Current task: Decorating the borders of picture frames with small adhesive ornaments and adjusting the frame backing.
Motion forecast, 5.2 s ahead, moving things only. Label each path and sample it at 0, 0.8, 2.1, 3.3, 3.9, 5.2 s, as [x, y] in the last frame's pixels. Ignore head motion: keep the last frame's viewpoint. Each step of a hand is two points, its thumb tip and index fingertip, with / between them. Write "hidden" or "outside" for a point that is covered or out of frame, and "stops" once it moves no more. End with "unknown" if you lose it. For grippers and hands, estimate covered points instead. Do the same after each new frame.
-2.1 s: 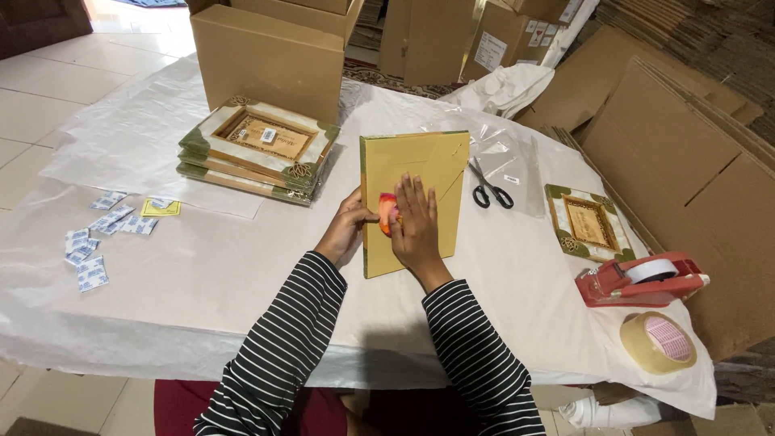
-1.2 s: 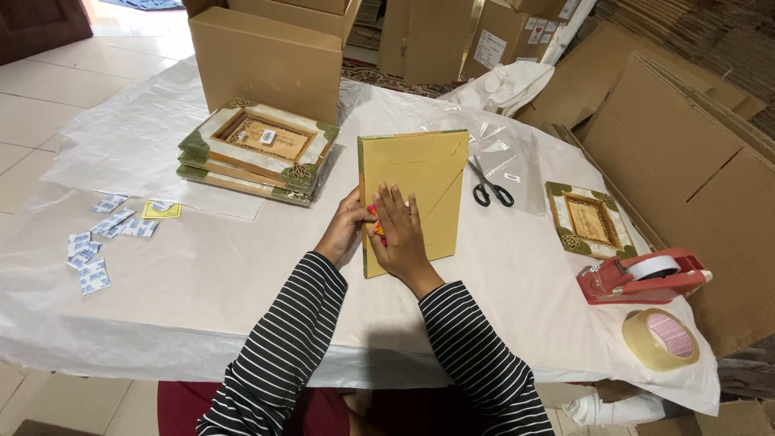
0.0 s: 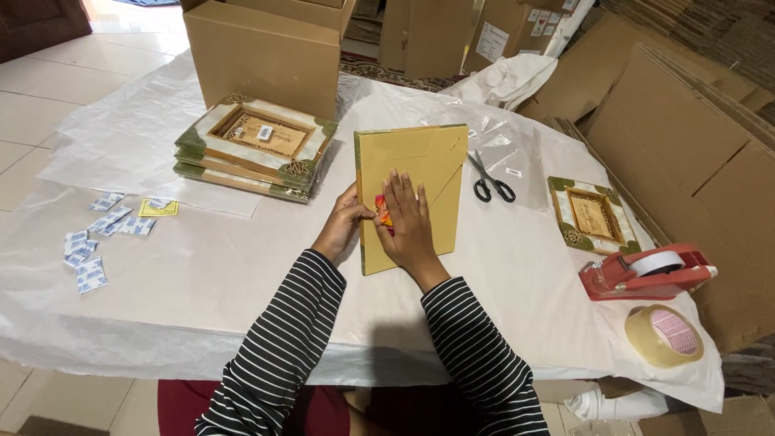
orange and pink cloth: [383, 212] [390, 207] [395, 203] [402, 201] [402, 206] [388, 210]
right hand: [373, 217]/[381, 180] [383, 211]/[391, 178] [391, 206]/[396, 174] [398, 206]/[404, 172] [391, 212]/[408, 175] [386, 213]/[388, 181]

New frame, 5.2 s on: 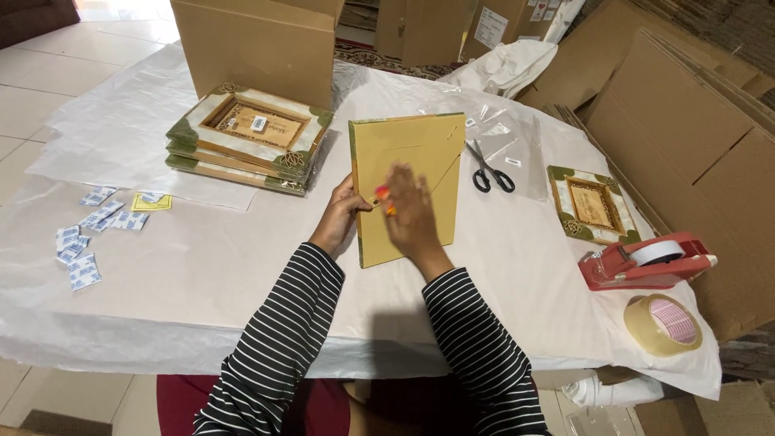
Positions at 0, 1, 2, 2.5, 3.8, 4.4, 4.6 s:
green and white picture frame with tan backing: [406, 188] [404, 186] [414, 189] [413, 189] [408, 189] [413, 193] [420, 197]
orange and pink cloth: [385, 200] [394, 197] [386, 208] [391, 211] [382, 205] [472, 181] [475, 194]
left hand: [370, 208]/[378, 166] [370, 206]/[378, 167] [370, 211]/[383, 168] [369, 212]/[380, 168] [367, 216]/[376, 171] [371, 224]/[384, 184] [375, 228]/[387, 194]
right hand: [383, 203]/[385, 171] [392, 202]/[395, 170] [385, 211]/[379, 185] [384, 208]/[389, 196] [370, 190]/[370, 154] [474, 170]/[494, 153] [485, 177]/[465, 189]

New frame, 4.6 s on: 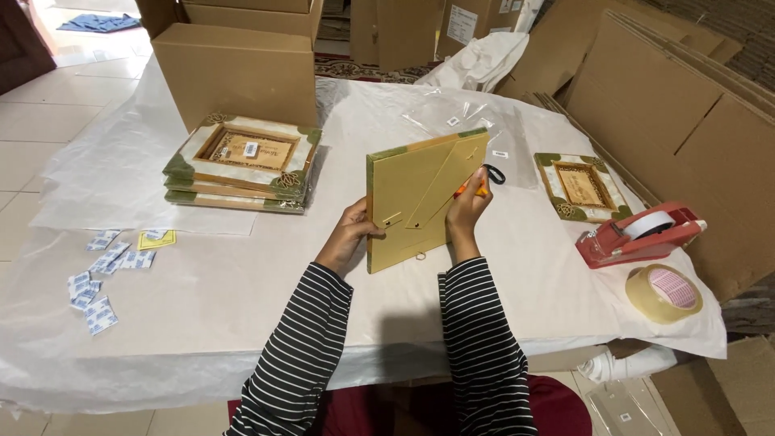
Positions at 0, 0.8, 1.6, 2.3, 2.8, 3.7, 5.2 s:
green and white picture frame with tan backing: [421, 199] [410, 190] [402, 184] [402, 188] [399, 189] [397, 186] [414, 187]
orange and pink cloth: [473, 189] [456, 212] [449, 215] [389, 239] [421, 232] [409, 237] [422, 198]
left hand: [383, 234]/[390, 199] [402, 207]/[377, 200] [402, 219]/[363, 179] [394, 214]/[357, 181] [392, 209]/[356, 182] [385, 200]/[358, 182] [397, 206]/[369, 185]
right hand: [482, 171]/[464, 185] [439, 210]/[452, 221] [426, 227]/[440, 216] [393, 244]/[393, 235] [419, 231]/[422, 231] [404, 237]/[405, 231] [422, 216]/[414, 213]

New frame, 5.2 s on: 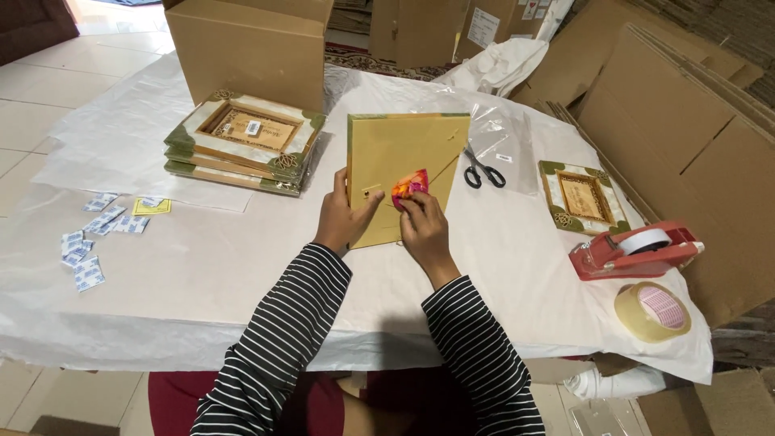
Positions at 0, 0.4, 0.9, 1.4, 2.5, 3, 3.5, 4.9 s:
green and white picture frame with tan backing: [402, 176] [432, 185] [449, 215] [423, 210] [404, 199] [399, 187] stops
orange and pink cloth: [411, 189] [473, 175] [501, 180] [465, 184] [444, 200] [483, 194] [443, 189] [449, 198]
left hand: [382, 193]/[357, 169] [398, 215]/[377, 194] [407, 230]/[396, 207] [385, 220]/[376, 193] [382, 202]/[374, 170] [374, 190]/[364, 159] [368, 189]/[361, 172] [367, 192]/[359, 177]
right hand: [409, 207]/[401, 202] [457, 187]/[469, 171] [508, 186]/[497, 176] [473, 185]/[458, 177] [442, 199]/[445, 203] [497, 194]/[495, 190] [441, 196]/[456, 164] [433, 195]/[448, 196]

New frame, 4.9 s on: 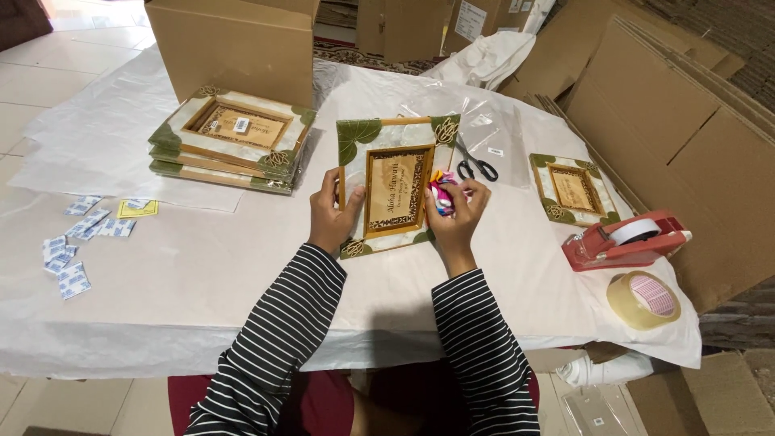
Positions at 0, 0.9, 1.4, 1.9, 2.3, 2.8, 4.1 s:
green and white picture frame with tan backing: [395, 185] [402, 186] [405, 187] [409, 182] [413, 182] [414, 181] [404, 183]
orange and pink cloth: [443, 191] [438, 190] [407, 177] [378, 207] [379, 212] [428, 183] [383, 213]
left hand: [361, 187]/[352, 172] [359, 185]/[353, 175] [361, 188]/[351, 176] [376, 201]/[351, 173] [378, 203]/[347, 175] [380, 206]/[351, 175] [377, 199]/[350, 175]
right hand: [427, 189]/[442, 189] [434, 195]/[433, 194] [401, 189]/[400, 190] [368, 228]/[371, 222] [371, 228]/[377, 231] [420, 193]/[421, 194] [377, 229]/[384, 229]

